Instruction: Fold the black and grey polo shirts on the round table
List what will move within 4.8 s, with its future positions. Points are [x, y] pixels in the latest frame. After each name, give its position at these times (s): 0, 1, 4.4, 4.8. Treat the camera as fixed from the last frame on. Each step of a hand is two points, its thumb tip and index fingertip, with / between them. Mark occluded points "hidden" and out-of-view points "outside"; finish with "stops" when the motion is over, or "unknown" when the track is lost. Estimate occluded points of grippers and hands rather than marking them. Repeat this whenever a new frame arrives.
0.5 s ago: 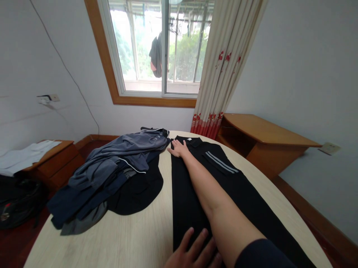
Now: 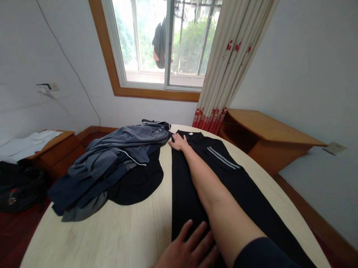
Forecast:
black polo shirt: [216, 179] [209, 200] [200, 183] [198, 197]
left hand: outside/[222, 249] outside/[213, 258] outside outside
right hand: [168, 141]/[171, 135] [264, 232]/[272, 230] [207, 138]/[203, 136] [207, 184]/[205, 167]

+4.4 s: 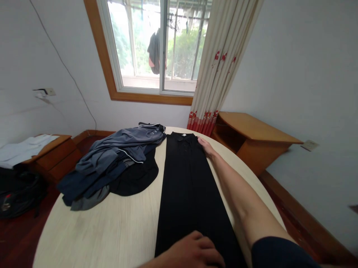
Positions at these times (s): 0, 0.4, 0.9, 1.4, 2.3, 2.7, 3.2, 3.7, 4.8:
black polo shirt: [190, 177] [189, 188] [189, 188] [189, 191] [196, 204] [186, 186] [190, 226] [189, 217] [189, 208]
left hand: outside outside/[229, 265] [170, 226]/[177, 210] [158, 212]/[169, 209] [166, 177]/[165, 182] [164, 193]/[159, 178] [158, 251]/[162, 219] [167, 169]/[164, 162] [176, 171]/[171, 159]
right hand: [197, 138]/[194, 136] [197, 177]/[195, 163] [211, 243]/[200, 206] [224, 203]/[213, 192] [236, 192]/[226, 196] [212, 191]/[211, 183] [239, 253]/[223, 238] [206, 173]/[202, 167] [188, 168]/[192, 157]

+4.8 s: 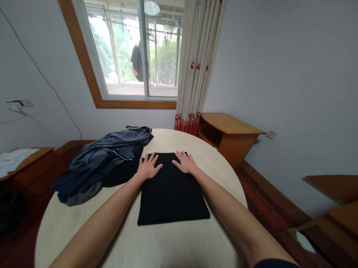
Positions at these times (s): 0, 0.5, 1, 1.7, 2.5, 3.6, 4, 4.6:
left hand: [162, 164]/[158, 155] [167, 205]/[168, 187] [160, 208]/[163, 189] [161, 171]/[159, 162] [155, 172]/[155, 163] [165, 188]/[166, 178] [150, 181]/[153, 171] [134, 195]/[149, 187]
right hand: [172, 160]/[175, 152] [170, 196]/[169, 181] [183, 193]/[182, 178] [178, 163]/[180, 156] [173, 168]/[172, 159] [168, 177]/[166, 165] [178, 166]/[180, 160] [197, 187]/[187, 165]

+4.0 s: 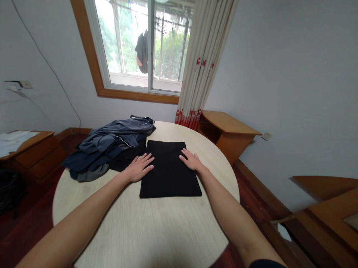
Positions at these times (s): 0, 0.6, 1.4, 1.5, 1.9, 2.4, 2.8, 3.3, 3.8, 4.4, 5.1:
black polo shirt: [168, 167] [170, 165] [169, 157] [168, 153] [168, 157] [170, 167] [169, 167] [169, 166] [169, 164] [169, 164] [164, 162]
left hand: [154, 165]/[155, 158] [139, 176]/[153, 171] [149, 156]/[147, 160] [149, 153]/[148, 154] [151, 161]/[149, 154] unknown
right hand: [180, 155]/[181, 150] [195, 174]/[187, 155] [186, 158]/[190, 162] [185, 154]/[189, 159] [186, 160]/[187, 153] [188, 164]/[194, 165] [183, 158]/[189, 163] [185, 156]/[190, 157] [187, 153]/[185, 147] [164, 164]/[163, 156] [170, 169]/[167, 158]

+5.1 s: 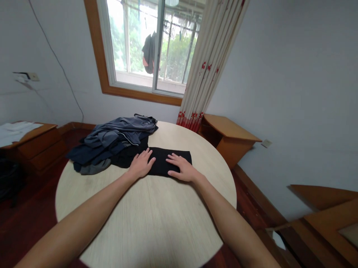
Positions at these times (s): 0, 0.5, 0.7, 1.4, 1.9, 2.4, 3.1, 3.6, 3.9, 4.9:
black polo shirt: [165, 162] [208, 150] [212, 149] stops
grey polo shirt with black collar: [121, 131] [121, 131] [121, 131] [121, 133] [127, 136] [159, 158] [167, 156] [164, 159] [165, 155] [156, 182]
left hand: [154, 159]/[153, 151] [155, 164]/[157, 166] [155, 163]/[156, 167] [109, 137]/[102, 130] [132, 143]/[133, 146] [159, 174]/[160, 164] [149, 158]/[149, 160] [140, 150]/[136, 151] [144, 179]/[148, 166] [91, 160]/[119, 160]
right hand: [170, 169]/[168, 158] [198, 149]/[202, 147] [202, 147]/[207, 146] [177, 156]/[179, 154] [179, 154]/[179, 153] [172, 165]/[169, 158] [204, 152]/[201, 150] [188, 162]/[184, 152] [192, 166]/[182, 158] [207, 157]/[199, 156]

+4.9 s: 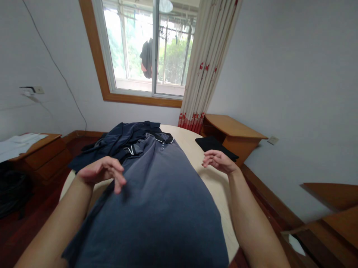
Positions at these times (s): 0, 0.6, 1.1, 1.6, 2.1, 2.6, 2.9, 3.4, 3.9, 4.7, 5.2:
grey polo shirt with black collar: [159, 190] [164, 193] [168, 193] [170, 194] [173, 199] [169, 197] [166, 196] [167, 188] [168, 199] [168, 203] [170, 191]
left hand: [90, 171]/[120, 169] [152, 182]/[153, 165] [153, 193]/[156, 172] [158, 179]/[159, 173] [165, 196]/[162, 189] [147, 151]/[146, 152] [147, 156]/[145, 148] [133, 144]/[134, 144] [122, 152]/[118, 158] [143, 158]/[143, 159] [142, 143]/[140, 145]
right hand: [211, 160]/[203, 159] [188, 165]/[186, 159] [195, 164]/[193, 159] [189, 160]/[190, 157] [200, 163]/[198, 164] [177, 160]/[177, 158] [170, 167]/[169, 150] [196, 149]/[196, 146] [197, 161]/[201, 163] [199, 161]/[197, 160] [209, 144]/[207, 143]

